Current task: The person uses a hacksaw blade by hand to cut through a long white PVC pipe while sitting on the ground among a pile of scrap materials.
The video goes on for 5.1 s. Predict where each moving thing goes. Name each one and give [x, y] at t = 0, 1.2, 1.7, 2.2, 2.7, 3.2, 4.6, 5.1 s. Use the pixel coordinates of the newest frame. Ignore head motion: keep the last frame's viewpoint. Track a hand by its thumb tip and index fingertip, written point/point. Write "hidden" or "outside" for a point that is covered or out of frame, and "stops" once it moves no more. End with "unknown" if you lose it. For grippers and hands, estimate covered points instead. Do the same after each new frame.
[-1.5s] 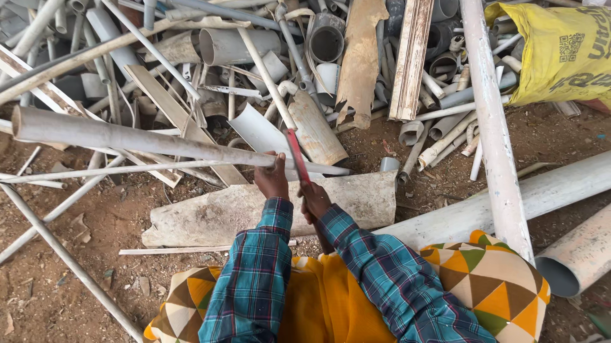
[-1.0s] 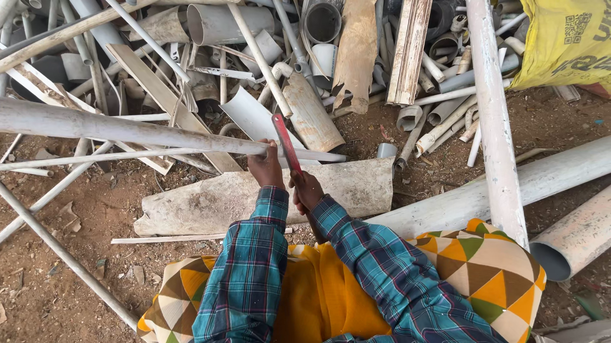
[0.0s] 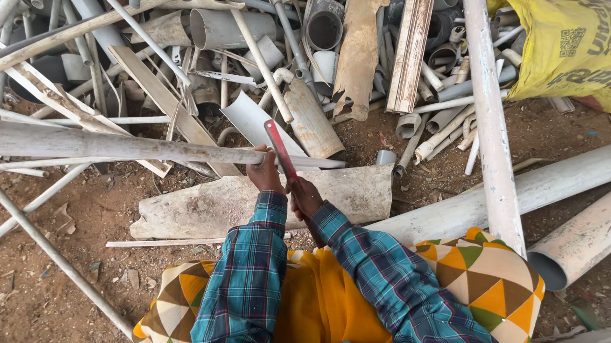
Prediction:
red hacksaw blade: [285, 159] [327, 173] [326, 175] [328, 178] [328, 178] [327, 174] [326, 174] [322, 172]
left hand: [272, 150]/[265, 145] [266, 150]/[260, 142] [260, 153]/[256, 148] [261, 155]/[255, 150] [263, 153]/[259, 151] [270, 157]/[267, 150] [272, 155]/[262, 144] [272, 151]/[262, 144]
right hand: [294, 178]/[292, 192] [326, 181]/[324, 193] [326, 182]/[325, 191] [326, 188]/[323, 198] [325, 186]/[324, 195] [324, 181]/[319, 192] stops

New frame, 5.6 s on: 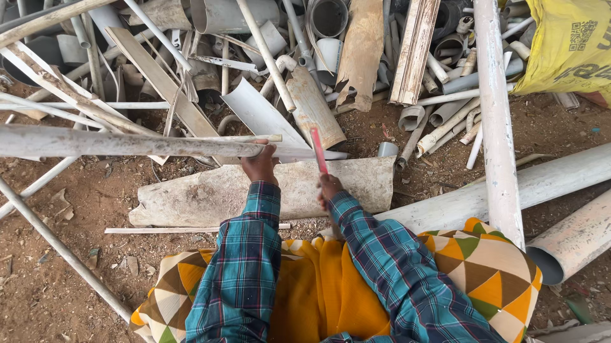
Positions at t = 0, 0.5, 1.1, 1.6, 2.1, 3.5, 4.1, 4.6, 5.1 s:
long white PVC pipe: [167, 147] [171, 151] [174, 154] [179, 153] [176, 150] [177, 145] [181, 148] [187, 156] [180, 147]
red hacksaw blade: [322, 165] [326, 167] [336, 169] [336, 165] [333, 163] [316, 159] [332, 164] [302, 154] [312, 160]
right hand: [323, 172]/[318, 186] [326, 174]/[322, 187] [333, 175]/[329, 187] [334, 174]/[331, 183] [333, 171]/[330, 182] [315, 171]/[312, 182] [328, 171]/[327, 182] [303, 168]/[301, 179] [311, 171]/[307, 182]

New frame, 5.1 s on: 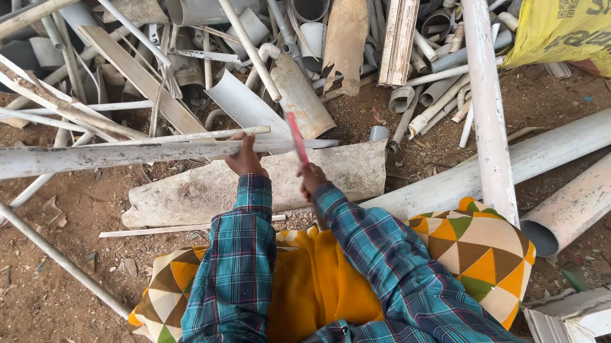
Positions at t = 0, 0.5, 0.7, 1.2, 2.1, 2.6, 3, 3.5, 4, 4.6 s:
red hacksaw blade: [302, 152] [304, 153] [319, 162] [318, 160] [327, 157] [327, 159] [315, 157] [315, 161] [305, 158] [324, 163]
right hand: [301, 164]/[298, 175] [304, 162]/[300, 176] [318, 167]/[314, 178] [316, 166]/[310, 177] [326, 166]/[324, 176] [326, 163]/[324, 171] [316, 168]/[314, 176] [314, 170]/[310, 178] [304, 168]/[303, 180] [320, 171]/[317, 180]

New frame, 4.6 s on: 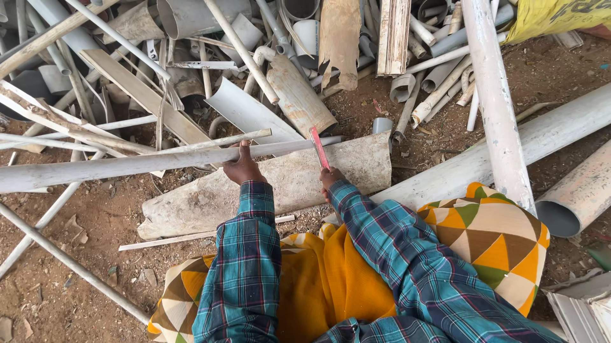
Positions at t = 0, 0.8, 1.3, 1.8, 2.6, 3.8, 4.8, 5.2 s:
long white PVC pipe: [167, 162] [172, 159] [170, 157] [168, 151] [167, 150] [168, 150] [166, 146] [167, 157]
red hacksaw blade: [324, 160] [286, 155] [288, 151] [281, 153] [296, 154] [288, 155] [281, 150] [272, 156]
right hand: [320, 168]/[318, 178] [290, 170]/[288, 181] [293, 164]/[293, 178] [285, 168]/[284, 181] [297, 166]/[294, 175] [292, 169]/[292, 181] [290, 168]/[289, 179] [288, 172]/[285, 182]

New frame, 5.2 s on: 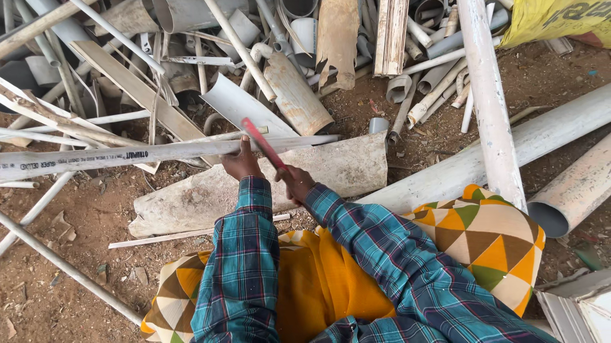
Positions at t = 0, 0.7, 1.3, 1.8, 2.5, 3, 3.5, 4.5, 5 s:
long white PVC pipe: [164, 152] [162, 153] [161, 163] [160, 151] [173, 144] [170, 148] [167, 144] [166, 148] [162, 150]
red hacksaw blade: [270, 153] [300, 159] [323, 161] [322, 155] [298, 148] [310, 155] [308, 154] [323, 157] [318, 157]
left hand: [244, 137]/[240, 142] [241, 140]/[238, 140] [244, 142]/[235, 144] [257, 138]/[248, 136] [269, 142]/[262, 133] [266, 143]/[261, 135] [261, 138]/[256, 133] [252, 136]/[247, 133] [252, 135]/[245, 132]
right hand: [286, 170]/[283, 180] [304, 173]/[301, 181] [322, 169]/[321, 178] [321, 164]/[321, 175] [302, 165]/[297, 177] [311, 163]/[303, 175] [310, 162]/[304, 176] [322, 163]/[317, 176] [315, 165]/[311, 176]

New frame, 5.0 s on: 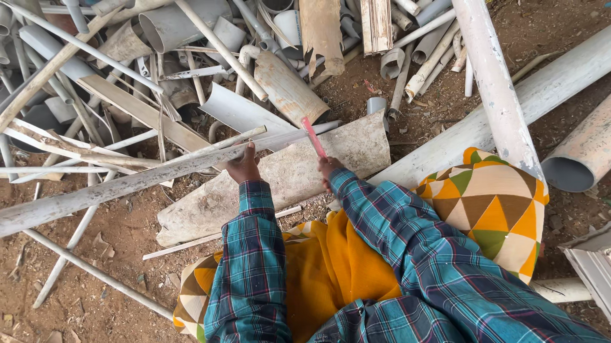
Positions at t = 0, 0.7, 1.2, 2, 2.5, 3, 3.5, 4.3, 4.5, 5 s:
red hacksaw blade: [320, 150] [284, 150] [282, 151] [320, 147] [320, 147] [310, 143] [280, 144] [287, 136] [307, 143] [287, 145]
left hand: [249, 142]/[243, 140] [255, 141]/[251, 144] [256, 140]/[251, 145] [258, 137]/[255, 141] [261, 138]/[256, 136] [261, 137]/[255, 139] [267, 138]/[258, 138] [272, 135]/[264, 140] [264, 135]/[260, 139] [257, 136]/[255, 140]
right hand: [318, 158]/[316, 170] [293, 162]/[290, 175] [293, 163]/[292, 175] [322, 151]/[319, 164] [319, 152]/[314, 164] [310, 152]/[309, 160] [295, 162]/[298, 162] [297, 159]/[301, 159] [311, 156]/[315, 156] [296, 160]/[299, 160]

